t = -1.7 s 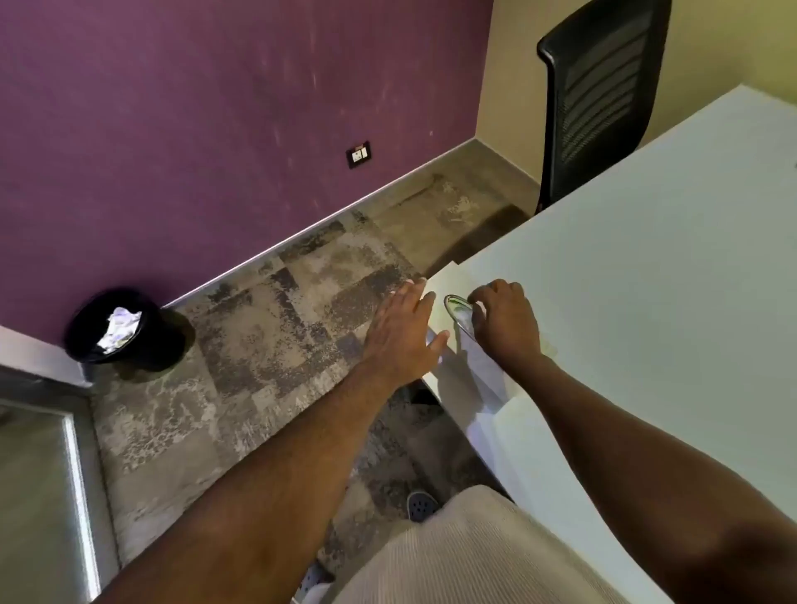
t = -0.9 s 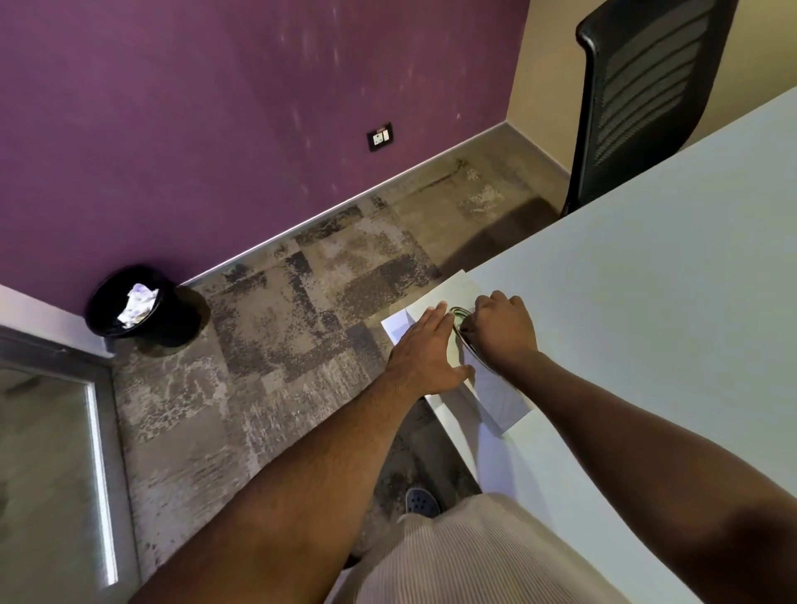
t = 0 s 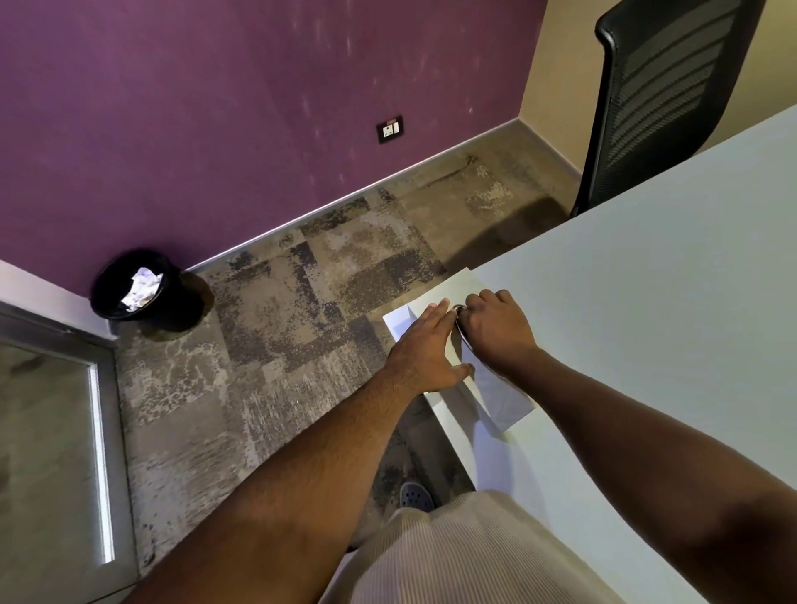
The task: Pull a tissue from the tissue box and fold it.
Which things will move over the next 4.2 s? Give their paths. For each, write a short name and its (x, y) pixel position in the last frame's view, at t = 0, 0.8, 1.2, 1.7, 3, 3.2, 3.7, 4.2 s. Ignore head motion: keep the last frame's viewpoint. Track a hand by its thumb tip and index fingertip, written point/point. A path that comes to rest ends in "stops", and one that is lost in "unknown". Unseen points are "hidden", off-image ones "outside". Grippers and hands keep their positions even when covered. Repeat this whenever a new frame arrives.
white paper tissue: hidden hidden (470, 313) (474, 296) (436, 307) (439, 306) (432, 302) (425, 300)
left hand: (471, 365)/(450, 305) (472, 363)/(451, 304) (471, 365)/(451, 306) (471, 366)/(450, 304) (427, 293)/(431, 291) (422, 294)/(424, 293) (420, 307)/(415, 303) (389, 301)/(412, 290)
right hand: (455, 327)/(460, 310) (462, 323)/(471, 318) (466, 301)/(475, 298) (495, 262)/(497, 263) (447, 289)/(447, 291) (459, 306)/(456, 287) (450, 298)/(451, 281) (448, 295)/(443, 275)

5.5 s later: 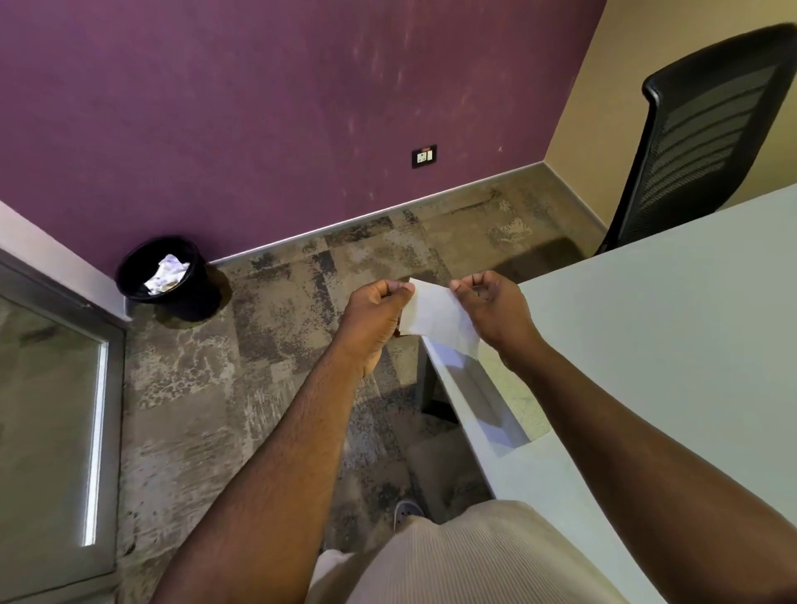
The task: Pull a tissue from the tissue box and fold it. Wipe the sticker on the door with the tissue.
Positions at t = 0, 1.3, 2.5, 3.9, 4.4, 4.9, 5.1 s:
white paper tissue: (440, 316) outside outside hidden hidden hidden hidden
left hand: (407, 287)/(413, 294) outside outside unknown
right hand: (452, 277)/(459, 293) outside outside unknown

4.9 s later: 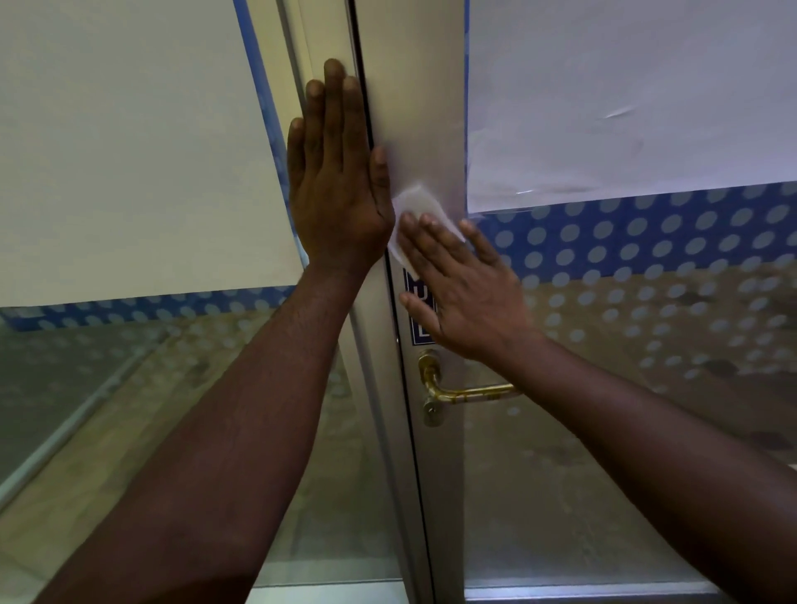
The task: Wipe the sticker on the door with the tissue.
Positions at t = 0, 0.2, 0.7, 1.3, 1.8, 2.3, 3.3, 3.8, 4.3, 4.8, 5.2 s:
white paper tissue: (420, 224) (431, 213) (431, 216) (427, 212) (415, 206) (422, 246) (427, 194) (420, 239) (445, 263) (445, 229) (432, 206)
left hand: (367, 142)/(333, 85) (366, 141)/(334, 83) (362, 143)/(336, 86) (368, 144)/(335, 87) (363, 143)/(331, 89) (371, 147)/(338, 88) (371, 147)/(335, 89) (369, 148)/(338, 88) (370, 150)/(337, 93) (365, 155)/(336, 91) (370, 159)/(337, 97)
right hand: (403, 290)/(409, 224) (424, 278)/(435, 213) (412, 285)/(430, 219) (413, 275)/(428, 212) (396, 277)/(408, 213) (415, 308)/(423, 246) (397, 273)/(417, 193) (399, 318)/(410, 238) (424, 327)/(440, 256) (407, 293)/(437, 226) (398, 268)/(427, 196)

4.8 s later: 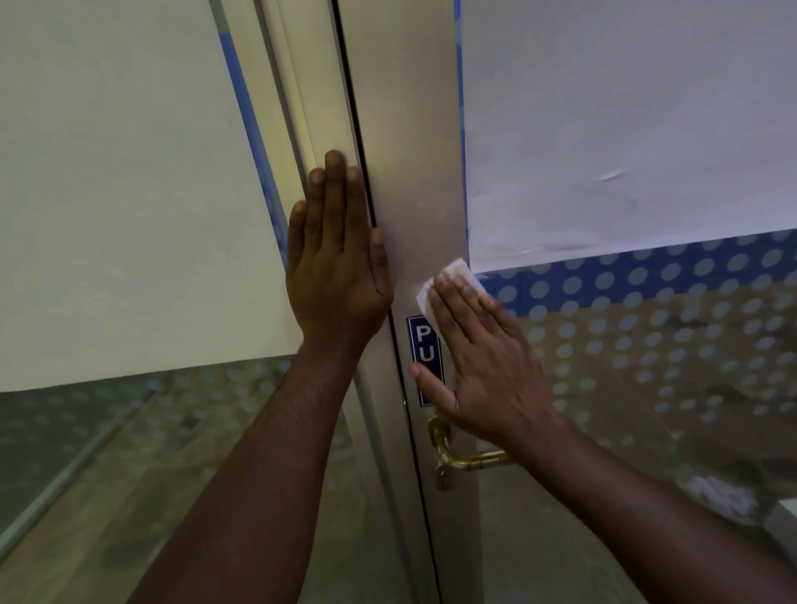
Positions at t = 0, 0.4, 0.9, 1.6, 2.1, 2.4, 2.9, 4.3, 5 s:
white paper tissue: (450, 290) (436, 269) (437, 269) (450, 268) (448, 335) (461, 304) (470, 364) (475, 376) (470, 391)
left hand: (367, 224)/(337, 167) (372, 228)/(338, 172) (373, 245)/(338, 204) (386, 261)/(343, 216) stops
right hand: (414, 359)/(440, 287) (404, 332)/(430, 259) (417, 330)/(431, 266) (444, 321)/(441, 262) (445, 392)/(435, 335) (454, 363)/(447, 308) (485, 409)/(455, 364) (486, 425)/(460, 369) (475, 435)/(450, 381)

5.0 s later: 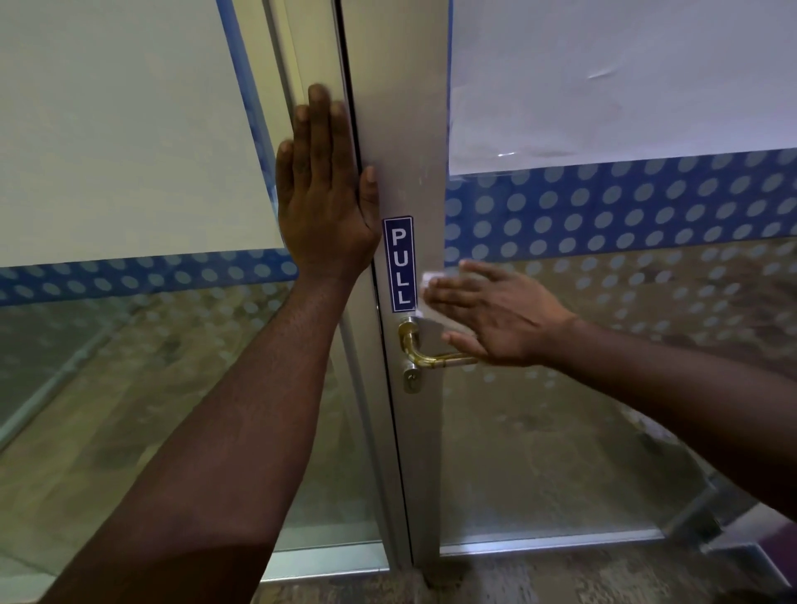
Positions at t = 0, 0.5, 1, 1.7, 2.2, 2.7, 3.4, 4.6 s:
white paper tissue: (440, 294) (440, 275) (424, 274) (420, 235) (408, 232) (392, 309) (421, 252) (380, 205)
right hand: (439, 332)/(421, 286) (437, 310)/(423, 266) (431, 284)/(420, 266) (429, 241)/(426, 232) (415, 233)/(416, 217) (405, 329)/(384, 304) (429, 262)/(425, 253) (384, 222)/(379, 207)

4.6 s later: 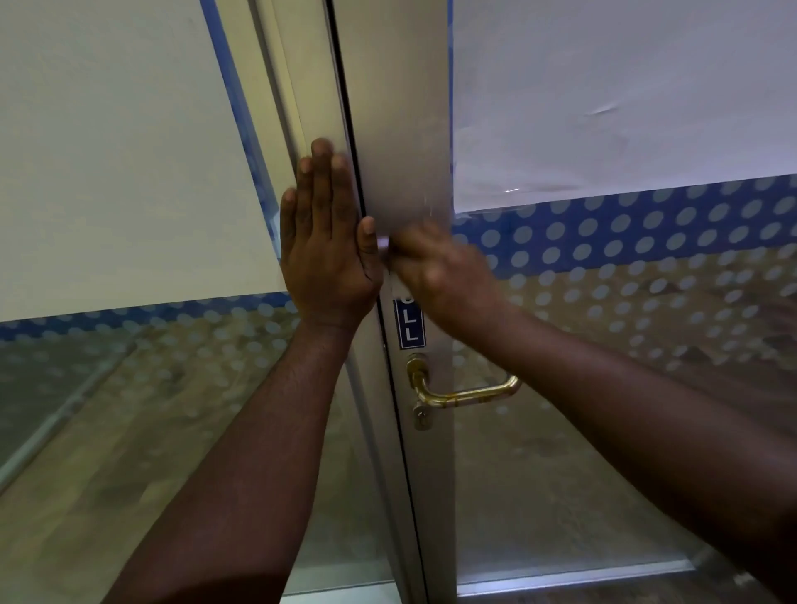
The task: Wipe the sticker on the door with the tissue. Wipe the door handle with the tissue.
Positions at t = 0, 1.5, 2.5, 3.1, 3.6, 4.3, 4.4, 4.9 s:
white paper tissue: (385, 245) (434, 270) (440, 357) (440, 405) (422, 405) (411, 374) (409, 369) (406, 376)
left hand: (358, 209)/(320, 156) (355, 218)/(322, 166) (356, 235)/(329, 181) (406, 387)/(409, 390) (405, 390)/(393, 381) (406, 367)/(403, 371) (409, 369)/(407, 371) (401, 372)/(406, 373)
right hand: (389, 262)/(384, 248) (437, 282)/(437, 270) (437, 336)/(432, 327) (456, 347)/(407, 383) (440, 385)/(441, 375) (439, 370)/(439, 367) (428, 379)/(428, 376) (414, 363)/(421, 362)

